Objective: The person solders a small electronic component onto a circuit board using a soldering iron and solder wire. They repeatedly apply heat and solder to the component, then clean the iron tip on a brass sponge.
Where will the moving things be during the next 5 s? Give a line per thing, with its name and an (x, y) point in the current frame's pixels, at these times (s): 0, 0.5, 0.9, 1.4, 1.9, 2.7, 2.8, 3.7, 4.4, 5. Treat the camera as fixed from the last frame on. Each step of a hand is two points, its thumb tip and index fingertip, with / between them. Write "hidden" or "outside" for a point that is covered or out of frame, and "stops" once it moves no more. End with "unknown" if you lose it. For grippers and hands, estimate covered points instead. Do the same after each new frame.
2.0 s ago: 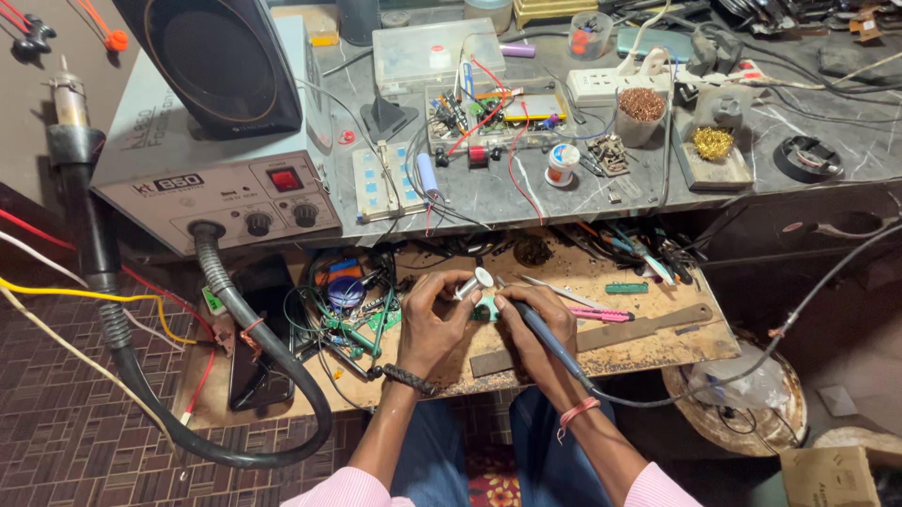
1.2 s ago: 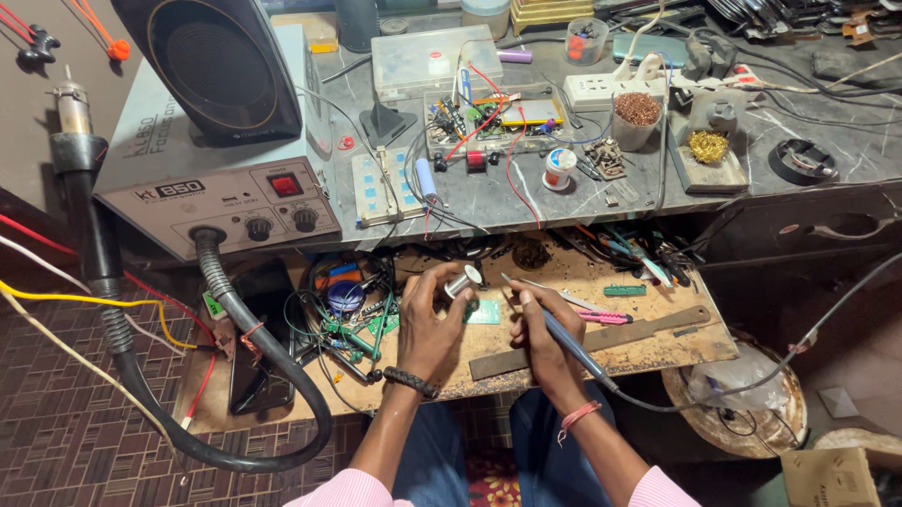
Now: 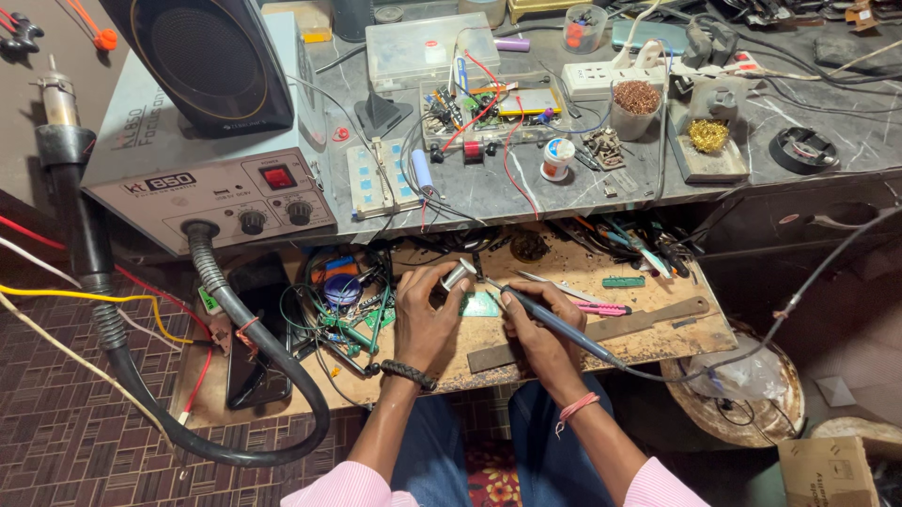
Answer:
blue-handled soldering iron: (554, 323) (558, 321) (565, 321) (567, 319) (563, 326) (552, 331) (551, 330) (565, 324) (573, 321) (628, 295)
right hand: (505, 299)/(509, 287) (508, 293)/(513, 283) (515, 291)/(516, 283) (521, 288)/(522, 280) (514, 297)/(518, 293) (504, 303)/(512, 297) (505, 301)/(512, 296) (511, 290)/(515, 302) (521, 282)/(517, 288) (576, 253)/(580, 251)

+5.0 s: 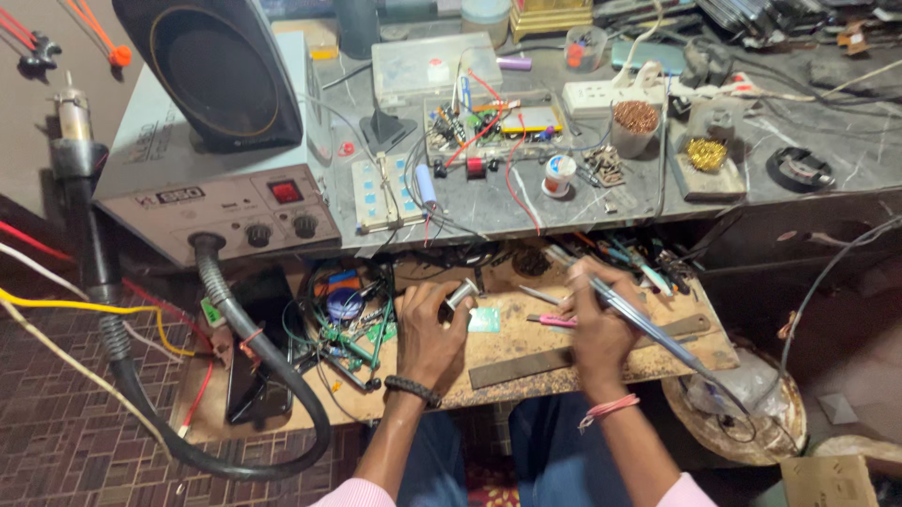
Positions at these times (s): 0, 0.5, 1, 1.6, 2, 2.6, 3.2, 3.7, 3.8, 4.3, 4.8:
blue-handled soldering iron: (629, 311) (793, 226) (752, 180) (785, 152) (760, 154) (773, 162) (773, 161) (773, 160) (781, 153) (801, 176) (717, 300)
right hand: (577, 269)/(581, 266) (744, 169)/(741, 171) (707, 157)/(716, 153) (724, 134)/(721, 156) (705, 141)/(714, 156) (712, 141)/(720, 163) (715, 141)/(719, 155) (707, 151)/(713, 149) (714, 140)/(718, 153) (734, 139)/(741, 149) (667, 252)/(671, 241)

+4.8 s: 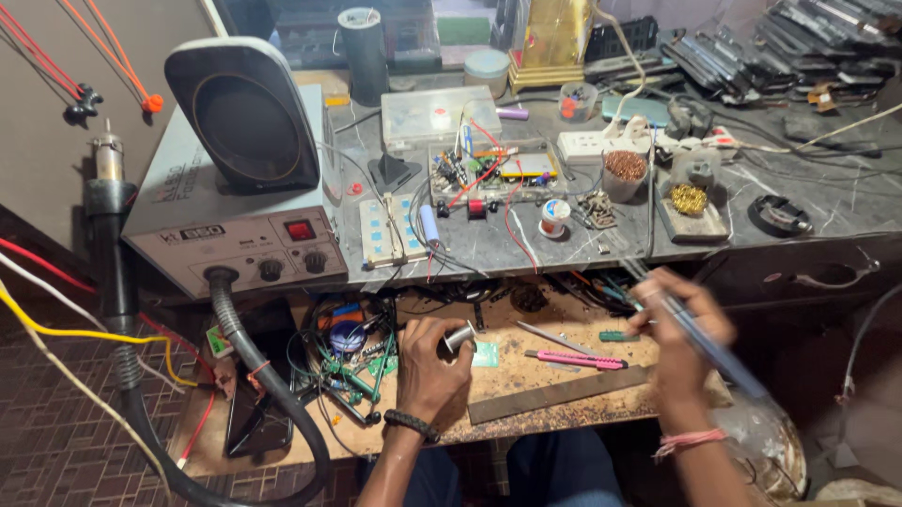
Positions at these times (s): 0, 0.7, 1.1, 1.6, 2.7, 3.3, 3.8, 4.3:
blue-handled soldering iron: (698, 335) (550, 383) stops
right hand: (649, 289)/(653, 279) (504, 361)/(512, 356) stops

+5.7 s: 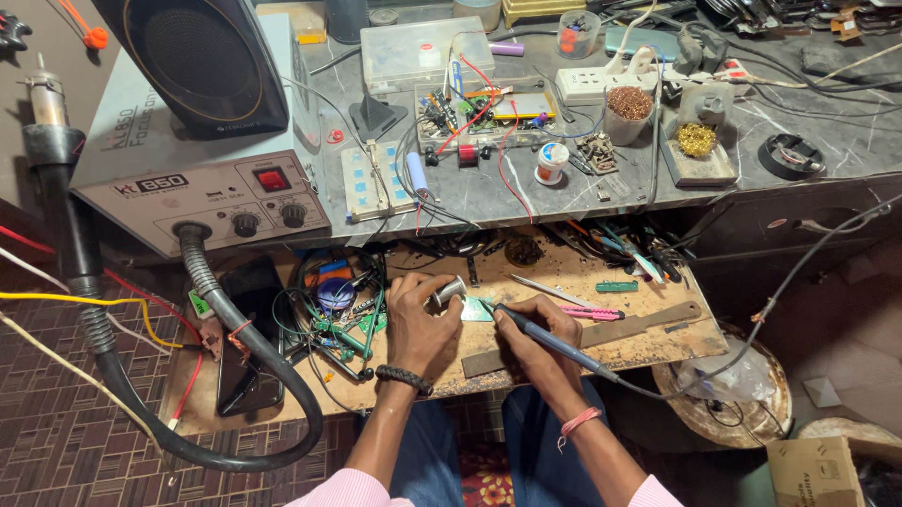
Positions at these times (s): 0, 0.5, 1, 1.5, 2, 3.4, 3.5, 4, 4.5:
blue-handled soldering iron: (547, 339) (542, 341) (552, 337) (552, 338) (549, 338) (555, 332) stops
right hand: (498, 314)/(506, 314) (494, 316)/(504, 313) (501, 311)/(510, 311) (498, 312)/(504, 313) (497, 315)/(505, 316) (499, 308)/(505, 311) (503, 305)/(506, 308) (507, 299)/(509, 308) (511, 309)/(515, 288)

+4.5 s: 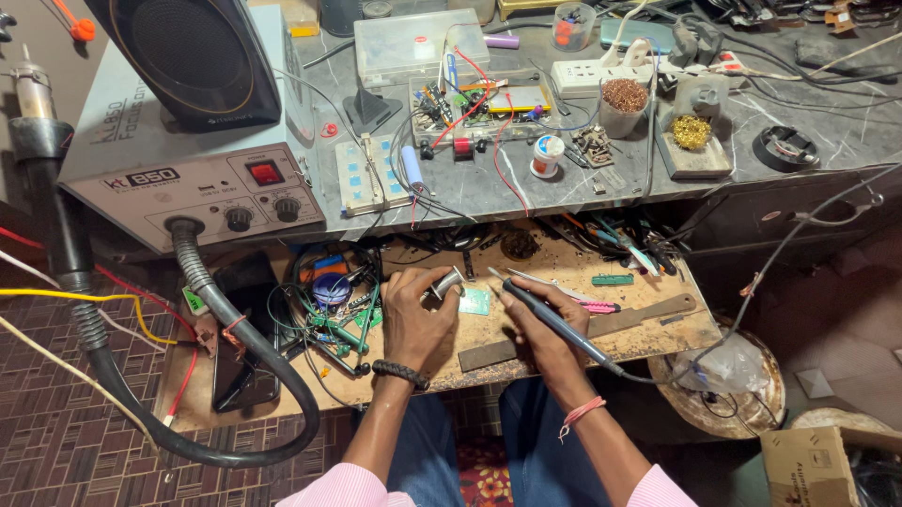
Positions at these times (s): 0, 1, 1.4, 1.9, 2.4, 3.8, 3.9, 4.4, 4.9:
right hand: (507, 302)/(512, 281) (503, 311)/(507, 300) stops

